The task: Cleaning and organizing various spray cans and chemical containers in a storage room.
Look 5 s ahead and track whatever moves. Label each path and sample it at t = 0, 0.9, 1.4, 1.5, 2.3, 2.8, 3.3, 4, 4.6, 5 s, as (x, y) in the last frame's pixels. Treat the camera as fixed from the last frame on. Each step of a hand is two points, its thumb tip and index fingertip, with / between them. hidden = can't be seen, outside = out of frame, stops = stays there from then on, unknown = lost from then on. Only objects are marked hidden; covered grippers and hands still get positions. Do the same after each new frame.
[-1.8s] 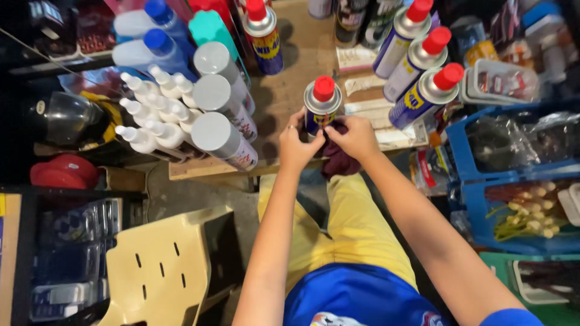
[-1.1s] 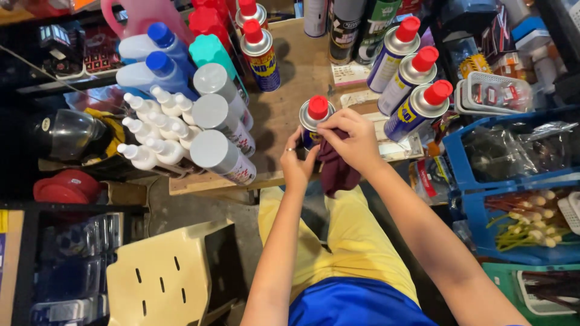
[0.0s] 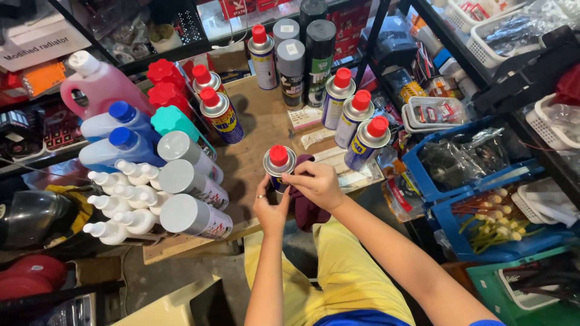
maroon cloth: (308, 205) (299, 210) (293, 209) (292, 211) (295, 214) (299, 215) (305, 213) stops
left hand: (290, 187)/(269, 175) (289, 195)/(273, 167) (282, 182)/(264, 159) (285, 177)/(264, 155) (299, 191)/(265, 157) (299, 184)/(267, 159) (297, 184)/(266, 161) (295, 187)/(268, 166) stops
right hand: (290, 177)/(284, 178) (295, 188)/(295, 186) (291, 183)/(292, 183) (292, 184)/(293, 185) (296, 181)/(299, 183) stops

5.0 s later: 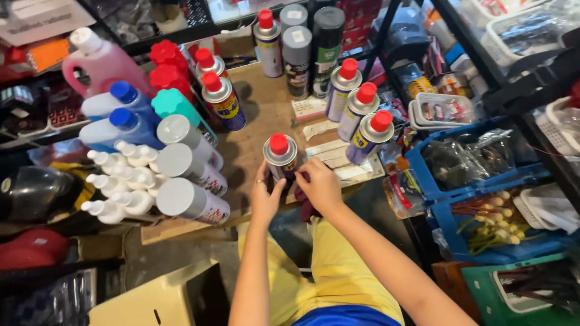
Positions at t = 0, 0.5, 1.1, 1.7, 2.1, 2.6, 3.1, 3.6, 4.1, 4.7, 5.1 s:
WD-40 spray can with red cap: (281, 158) (282, 158) (278, 155) (276, 154) (275, 154) (274, 154) (269, 155) (269, 159) (269, 163) (273, 156) (274, 152)
maroon cloth: (306, 203) (316, 199) (316, 190) (276, 166) (283, 166) (296, 192) (294, 187) (272, 150) (296, 195) (294, 191) (290, 188)
left hand: (285, 180)/(265, 158) (289, 182)/(268, 161) (297, 177)/(255, 153) (292, 154)/(251, 124) (287, 154)/(258, 128) (289, 157)/(261, 128) (283, 155)/(261, 126) (281, 156)/(260, 128) (290, 162)/(259, 128) (294, 160)/(258, 129) (294, 163)/(259, 125)
right hand: (297, 174)/(300, 172) (309, 178)/(318, 167) (316, 180)/(319, 172) (261, 151)/(261, 130) (270, 153)/(276, 141) (281, 153)/(280, 145) (277, 150)/(278, 143) (270, 159)/(275, 150) (278, 147)/(279, 146) (274, 144)/(277, 142) (282, 154)/(283, 146)

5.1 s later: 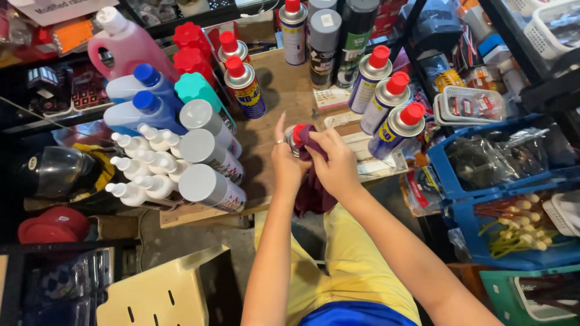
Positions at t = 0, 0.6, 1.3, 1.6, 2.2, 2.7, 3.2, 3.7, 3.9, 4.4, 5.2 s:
WD-40 spray can with red cap: (296, 143) (297, 149) (301, 151) (300, 152) (296, 153) (299, 152) (294, 149) (297, 151) (296, 148) (297, 153) (301, 157)
maroon cloth: (313, 181) (310, 187) (308, 164) (312, 175) (312, 183) (309, 184) (313, 182) (322, 189) (315, 189) (320, 194) (320, 197)
left hand: (317, 156)/(282, 115) (316, 154)/(289, 122) (312, 153)/(303, 132) (318, 162)/(300, 133) stops
right hand: (306, 146)/(307, 137) (307, 150)/(309, 142) (304, 159)/(307, 134) (310, 168)/(306, 142) (298, 157)/(293, 128) (304, 176)/(302, 147) (298, 153)/(295, 121) (298, 151)/(298, 120) (300, 165)/(300, 132) (299, 161)/(299, 128) (319, 181)/(316, 152)

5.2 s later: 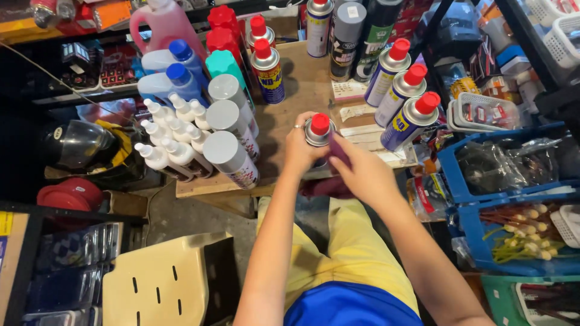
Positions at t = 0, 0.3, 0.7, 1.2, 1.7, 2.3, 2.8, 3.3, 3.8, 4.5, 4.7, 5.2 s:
WD-40 spray can with red cap: (317, 138) (316, 135) (317, 138) (318, 137) (318, 136) (323, 140) (326, 144) (326, 147) (329, 147) (321, 146) (324, 144) (324, 141)
maroon cloth: (333, 174) (341, 180) (332, 170) (326, 183) (327, 160) (319, 140) (344, 151) (335, 146) (345, 163) (334, 155) (344, 162) (337, 156)
left hand: (333, 144)/(317, 116) (331, 145)/(319, 114) (337, 153)/(321, 118) (328, 141)/(321, 130) (331, 146)/(319, 121) (335, 147)/(318, 135) (345, 149)/(314, 127) (342, 149)/(318, 131) (347, 156)/(321, 129) (343, 152)/(321, 131) (346, 153)/(319, 127) (348, 150)/(317, 124)
right hand: (334, 158)/(334, 131) (324, 145)/(320, 122) (325, 135)/(326, 129) (301, 127)/(307, 111) (323, 138)/(327, 115) (309, 137)/(324, 107) (340, 130)/(348, 119) (334, 143)/(332, 123) (363, 124)/(362, 120) (339, 155)/(335, 143) (351, 134)/(365, 120) (333, 132)/(330, 113)

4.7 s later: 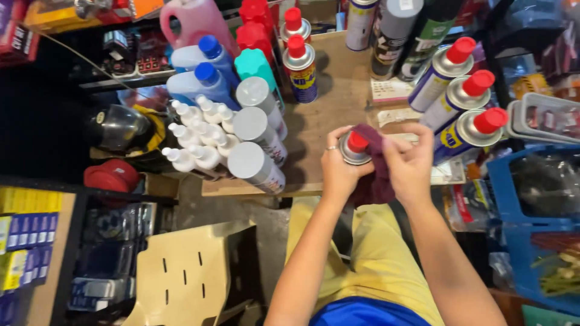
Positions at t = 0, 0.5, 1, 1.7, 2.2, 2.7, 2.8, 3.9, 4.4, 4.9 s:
maroon cloth: (375, 172) (368, 167) (385, 163) (346, 137) (382, 166) (370, 181) (374, 186) (372, 188) (381, 178) (382, 174)
left hand: (379, 163)/(349, 131) (381, 159)/(348, 127) (381, 158)/(348, 126) (347, 138)/(339, 129) (379, 155)/(348, 125) (378, 156)/(351, 126) (379, 164)/(355, 129) (371, 172)/(351, 136) (373, 160)/(338, 132) (363, 164)/(355, 125)
right hand: (385, 141)/(404, 127) (366, 141)/(363, 119) (390, 110)/(386, 109) (345, 140)/(355, 116) (388, 108)/(380, 101) (380, 154)/(376, 140) (379, 141)/(370, 129) (375, 151)/(370, 137) (370, 140)/(366, 128) (372, 129)/(364, 119)

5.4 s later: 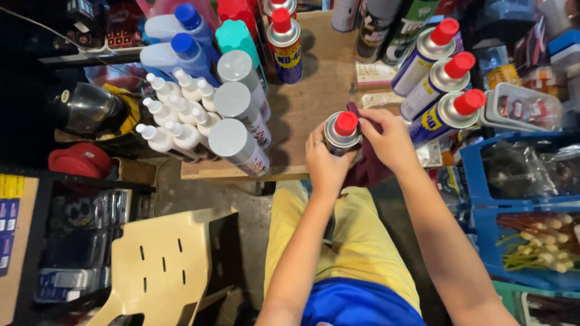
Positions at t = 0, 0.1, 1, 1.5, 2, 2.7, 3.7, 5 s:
maroon cloth: (366, 163) (365, 163) (375, 158) (378, 158) (374, 156) (372, 165) (357, 175) (377, 144)
left hand: (356, 151)/(327, 124) (351, 148)/(331, 116) (354, 152)/(343, 116) (374, 146)/(333, 118) (349, 163)/(342, 124) (353, 156)/(339, 118) (358, 148)/(338, 129) (363, 155)/(344, 125)
right hand: (360, 121)/(356, 111) (361, 120)/(358, 110) (361, 108)/(353, 101) (365, 110)/(356, 104) (352, 116)/(344, 112) (363, 122)/(359, 113) (334, 113)/(333, 111) (382, 70)/(377, 76)

